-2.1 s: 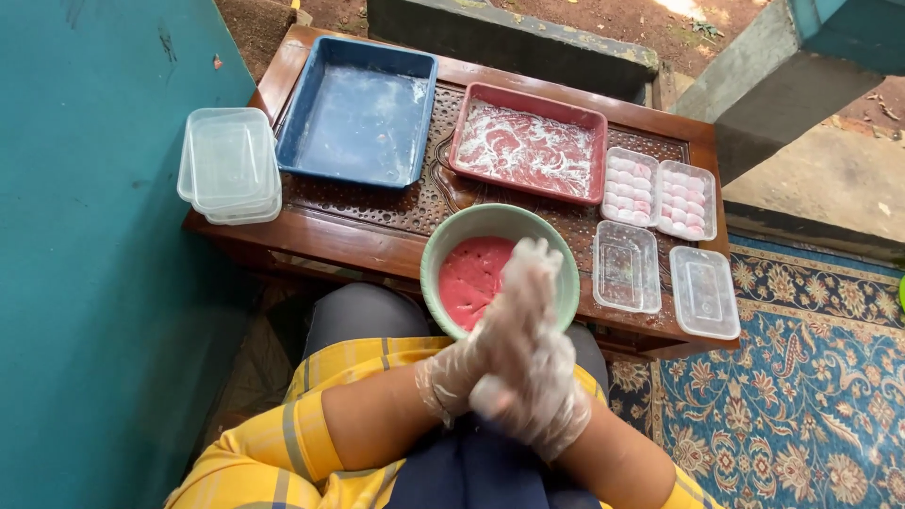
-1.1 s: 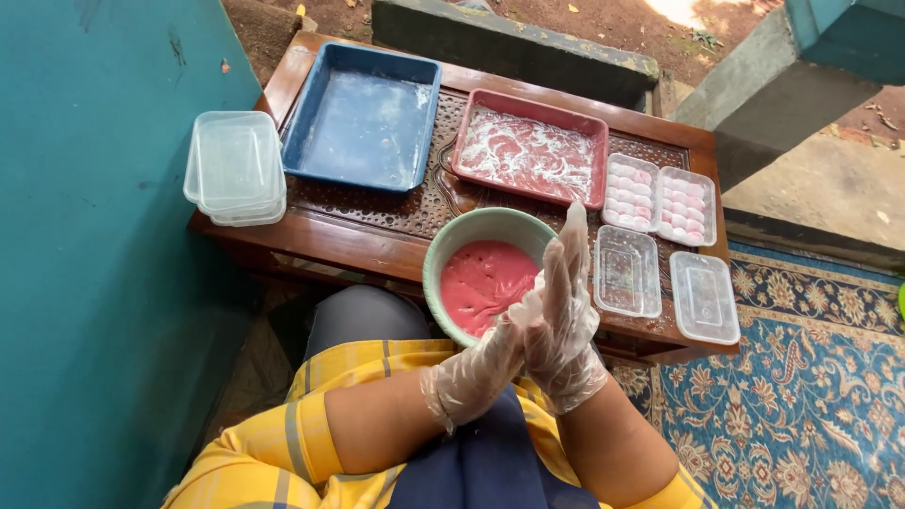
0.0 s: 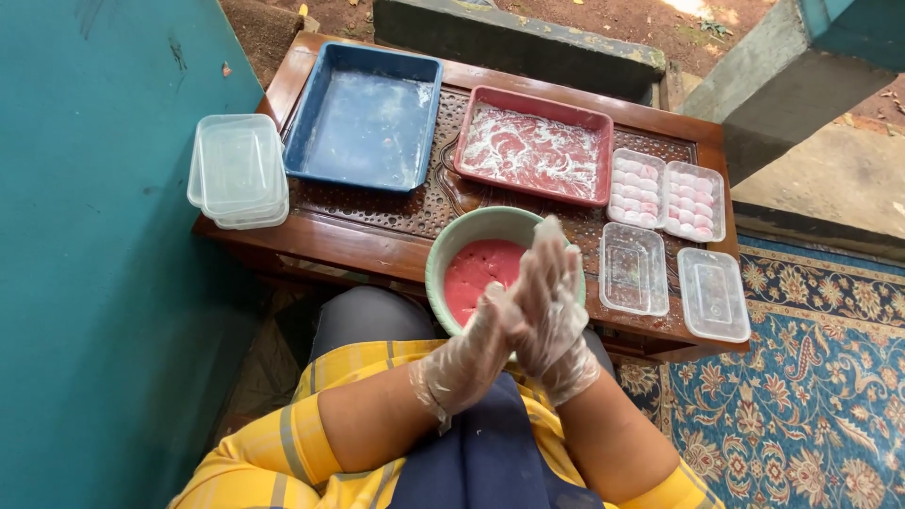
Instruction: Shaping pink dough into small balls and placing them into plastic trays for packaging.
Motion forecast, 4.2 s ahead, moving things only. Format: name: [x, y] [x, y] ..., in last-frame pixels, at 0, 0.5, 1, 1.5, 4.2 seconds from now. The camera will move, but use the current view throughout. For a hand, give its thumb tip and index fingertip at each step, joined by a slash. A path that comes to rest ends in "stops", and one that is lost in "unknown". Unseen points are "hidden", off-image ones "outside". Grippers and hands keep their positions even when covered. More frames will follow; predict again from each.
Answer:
left hand: [528, 299]/[540, 274] [513, 320]/[528, 292] [460, 290]/[475, 267] [504, 304]/[530, 272] [519, 289]/[515, 245]
right hand: [499, 325]/[521, 254] [480, 356]/[493, 277] [452, 410]/[460, 329] [450, 405]/[454, 325] [547, 255]/[539, 216]

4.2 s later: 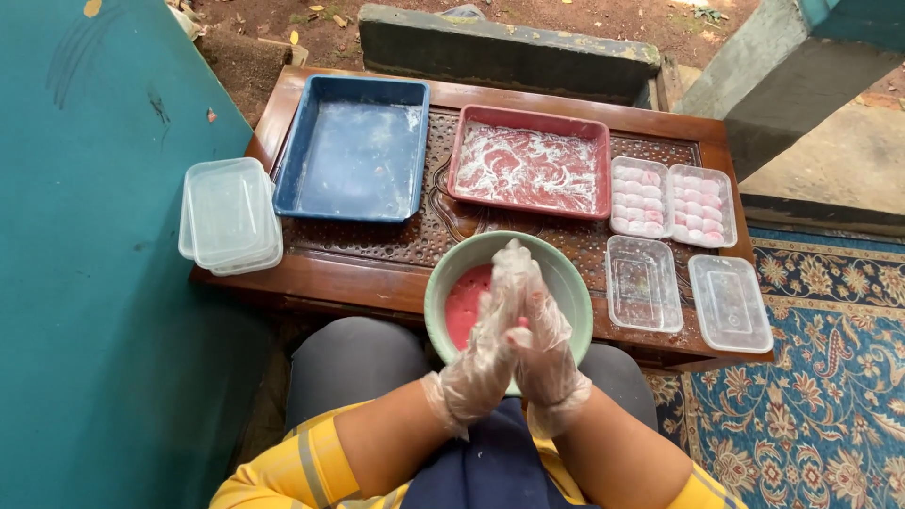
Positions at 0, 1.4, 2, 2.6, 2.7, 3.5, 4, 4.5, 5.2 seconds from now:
small pink dough ball: [523, 322] [476, 146] [464, 137] hidden hidden hidden hidden [527, 174] [527, 174]
left hand: [524, 324]/[518, 276] [470, 192]/[467, 174] [466, 205]/[469, 189] [467, 205]/[469, 191] [467, 206]/[469, 192] [467, 213]/[470, 197] [467, 212]/[471, 197] [466, 207]/[469, 192] [466, 204]/[469, 190]
right hand: [552, 287]/[540, 246] [518, 193]/[514, 192] [480, 186]/[475, 164] [494, 177]/[496, 175] [484, 188]/[480, 176] [489, 168]/[502, 147] [484, 168]/[495, 145] [560, 171]/[561, 165] [516, 165]/[524, 174]

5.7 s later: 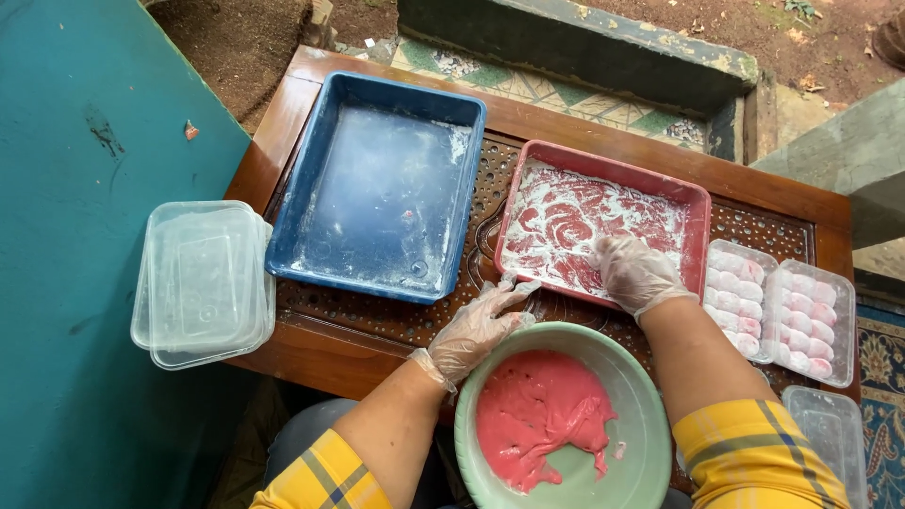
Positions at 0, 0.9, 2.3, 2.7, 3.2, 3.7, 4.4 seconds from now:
small pink dough ball: [601, 249] [780, 427] [694, 389] stops
stretchy piece of pink dough: hidden hidden hidden hidden [670, 501] [665, 472] [658, 492]
left hand: [527, 317]/[532, 291] [537, 340]/[536, 303] [576, 447]/[619, 415] [569, 505]/[571, 416] [573, 498]/[573, 424] [610, 478]/[589, 441] outside
right hand: [595, 260]/[598, 258] [768, 438]/[778, 421] [641, 469]/[644, 448] [568, 429]/[576, 408] [672, 506]/[658, 493] [661, 477]/[662, 462] [683, 497]/[683, 435]

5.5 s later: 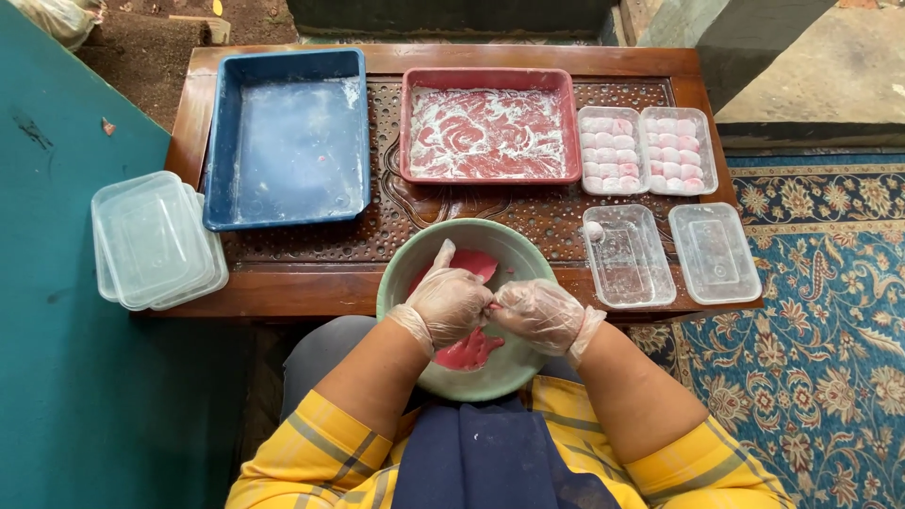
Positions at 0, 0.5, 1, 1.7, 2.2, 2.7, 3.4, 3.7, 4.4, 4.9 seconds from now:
stretchy piece of pink dough: [493, 304] [557, 266] [492, 289] [514, 377] [506, 410] [498, 444] [462, 457] [470, 454] [516, 448] [481, 474]
left hand: [490, 318]/[485, 311] [482, 255]/[481, 217] [500, 302]/[498, 293] [478, 391]/[487, 386] [507, 431]/[520, 421] [479, 437]/[475, 441] [489, 452]/[512, 440] [493, 463]/[492, 463] [477, 464]/[475, 468] [482, 447]/[507, 454]
right hand: [489, 314]/[496, 310] [616, 246]/[553, 262] [533, 312]/[520, 285] [549, 370]/[555, 363] [448, 471]/[461, 423] [514, 449]/[510, 436] [443, 488]/[447, 435] [463, 474]/[463, 413] [545, 448]/[543, 428] [458, 483]/[454, 458]

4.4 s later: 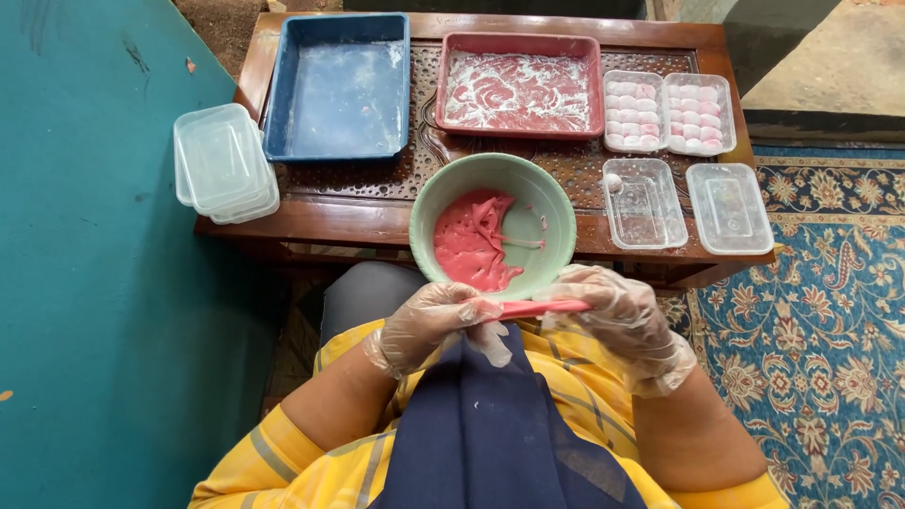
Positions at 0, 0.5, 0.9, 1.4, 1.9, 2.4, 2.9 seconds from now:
stretchy piece of pink dough: [529, 307] [497, 318] [488, 308] [525, 305] [482, 307] [511, 315] [530, 302]
left hand: [495, 308]/[493, 315] [500, 292]/[521, 304] [516, 311]/[508, 325] [484, 295]/[470, 311] [504, 310]/[510, 309] [509, 313]/[504, 323] [482, 298]/[478, 312]
right hand: [554, 317]/[553, 299] [478, 327]/[475, 305] [487, 322]/[497, 310] [545, 314]/[549, 304] [478, 331]/[471, 300] [499, 316]/[508, 304] [555, 310]/[565, 281]

